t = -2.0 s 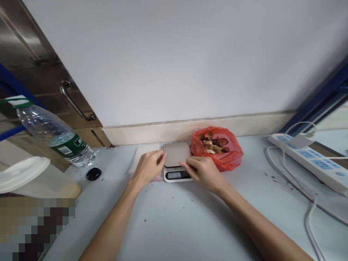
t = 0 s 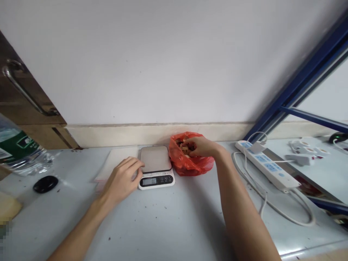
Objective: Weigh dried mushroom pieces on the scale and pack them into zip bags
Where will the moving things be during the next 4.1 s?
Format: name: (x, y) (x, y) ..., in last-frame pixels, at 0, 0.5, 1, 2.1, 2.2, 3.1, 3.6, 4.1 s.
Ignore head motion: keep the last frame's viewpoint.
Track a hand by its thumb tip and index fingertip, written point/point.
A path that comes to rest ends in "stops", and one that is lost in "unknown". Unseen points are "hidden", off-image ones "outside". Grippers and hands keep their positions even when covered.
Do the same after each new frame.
clear zip bag: hidden hidden hidden hidden hidden hidden (118, 161) (125, 155)
handful of dried mushroom pieces: (188, 149) (193, 144) (177, 137) (153, 160) (154, 159) (156, 162) stops
left hand: (139, 166)/(145, 170) (137, 166)/(145, 170) (136, 166)/(144, 168) (133, 164)/(139, 160) (134, 164)/(140, 160) (119, 177)/(126, 174) (126, 165)/(131, 164) (139, 149)/(133, 136)
right hand: (190, 156)/(181, 152) (203, 151)/(192, 144) (182, 144)/(178, 137) (158, 152)/(151, 147) (159, 151)/(150, 147) (177, 142)/(168, 136) (157, 153)/(151, 150) (141, 146)/(136, 151)

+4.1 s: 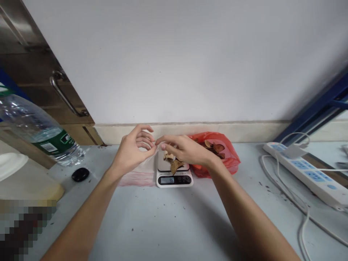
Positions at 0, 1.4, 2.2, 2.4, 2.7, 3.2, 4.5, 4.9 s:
clear zip bag: (146, 152) (137, 150) (149, 159) (154, 158) (150, 155) (141, 153) (156, 148) (168, 153)
handful of dried mushroom pieces: (174, 162) (174, 162) (174, 158) (171, 151) (157, 156) (129, 166) (150, 162) (168, 164)
left hand: (159, 147)/(153, 135) (138, 161)/(144, 138) (152, 173)/(159, 152) (160, 172)/(162, 148) (160, 161)/(158, 145) (148, 160)/(148, 146) (158, 148)/(162, 120) (161, 142)/(159, 140)
right hand: (161, 144)/(156, 149) (181, 156)/(175, 153) (182, 161)/(178, 159) (175, 153)/(174, 151) (162, 149)/(155, 134) (171, 160)/(164, 160) (171, 146)/(175, 148) (169, 140)/(181, 141)

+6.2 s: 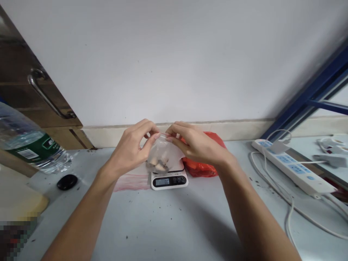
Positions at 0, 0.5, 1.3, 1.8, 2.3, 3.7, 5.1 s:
clear zip bag: (163, 154) (161, 145) (219, 134) (244, 163) stops
handful of dried mushroom pieces: (159, 164) (157, 155) (212, 138) hidden hidden hidden hidden
handful of dried mushroom pieces: hidden hidden hidden hidden hidden (177, 150) (162, 159)
left hand: (158, 132)/(157, 140) (150, 127)/(147, 135) (191, 150)/(198, 142) (196, 164)/(198, 162) (193, 164)/(196, 163) (147, 161)/(150, 155) (130, 175)/(131, 174)
right hand: (168, 136)/(171, 143) (175, 137)/(189, 142) (228, 127)/(217, 133) (232, 159)/(223, 153) unknown

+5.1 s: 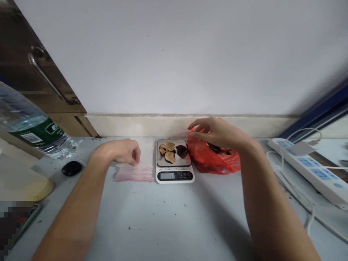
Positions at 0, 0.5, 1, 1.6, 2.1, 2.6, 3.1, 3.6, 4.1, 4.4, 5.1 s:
clear zip bag: (136, 155) (141, 148) (148, 144) (157, 135) (143, 144) (146, 149) (149, 145) (141, 146) (142, 147) stops
handful of dried mushroom pieces: (172, 152) (172, 152) (172, 152) (172, 152) (168, 151) (164, 147) (158, 139) (124, 158) (126, 159) (125, 160) (130, 157)
left hand: (133, 166)/(134, 166) (146, 135)/(140, 135) (153, 128)/(149, 126) (170, 153)/(167, 113) (150, 155)/(150, 133) (154, 161)/(155, 144) (164, 155)/(161, 137) (151, 155)/(149, 134) (150, 156)/(150, 141) (149, 158)/(150, 144) (156, 156)/(157, 135)
right hand: (193, 133)/(187, 132) (162, 137)/(153, 138) (156, 130)/(158, 138) (156, 130)/(159, 135) (171, 158)/(169, 154) unknown

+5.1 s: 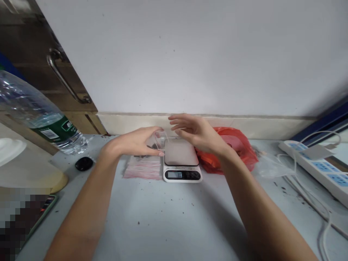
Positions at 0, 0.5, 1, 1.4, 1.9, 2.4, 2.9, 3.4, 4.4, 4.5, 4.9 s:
clear zip bag: (153, 145) (175, 140) (179, 148) (181, 146) (184, 140) (241, 150) (276, 160) stops
handful of dried mushroom pieces: (140, 154) (174, 153) (178, 155) (179, 155) (178, 148) (215, 156) (261, 149) stops
handful of dried mushroom pieces: hidden hidden hidden hidden hidden hidden hidden (223, 144) (228, 143) (230, 143) (220, 135)
left hand: (165, 154)/(166, 134) (166, 122)/(164, 128) (176, 127)/(176, 134) (173, 126)/(169, 133) (170, 120)/(167, 127) (224, 146)/(231, 144) (214, 166)/(222, 150) (203, 164)/(204, 170) (202, 158)/(210, 159) (199, 156)/(208, 157) (167, 148)/(171, 141)
right hand: (175, 135)/(164, 126) (176, 132)/(187, 131) (178, 131)/(180, 136) (187, 130)/(188, 135) (204, 125)/(206, 130) (231, 144)/(217, 151) (261, 169)/(250, 154) (215, 155)/(213, 148) (229, 152)/(218, 146) (232, 152)/(222, 147) (218, 146)/(208, 141)

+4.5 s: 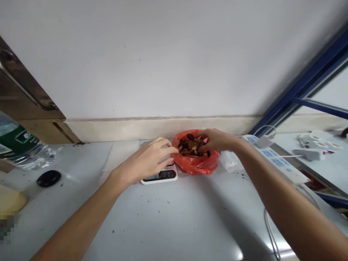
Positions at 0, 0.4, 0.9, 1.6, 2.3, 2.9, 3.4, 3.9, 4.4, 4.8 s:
handful of dried mushroom pieces: (194, 142) (177, 137) (155, 147) (155, 150) stops
triangular dried mushroom piece: hidden hidden (177, 201) (177, 201) (177, 201) (177, 201) (177, 201) (191, 174) hidden hidden
round dried mushroom piece: hidden hidden hidden hidden (168, 157) (168, 157) (168, 153) (197, 138) (193, 139) (185, 140)
left hand: (170, 157)/(179, 157) (141, 153)/(147, 145) (140, 161)/(146, 146) (139, 159)/(147, 145) (138, 154)/(142, 157) (147, 159)/(156, 160) (164, 195)/(174, 191) (183, 170)/(186, 173) (146, 155)/(149, 158) (115, 168)/(125, 166)
right hand: (201, 150)/(193, 146) (185, 146)/(178, 142) (163, 154)/(153, 147) (166, 153)/(153, 139) (168, 144)/(157, 139) (192, 145)/(183, 141) (172, 154)/(166, 154) (198, 139)/(192, 136) (193, 138)/(188, 134) (184, 140)/(183, 139)

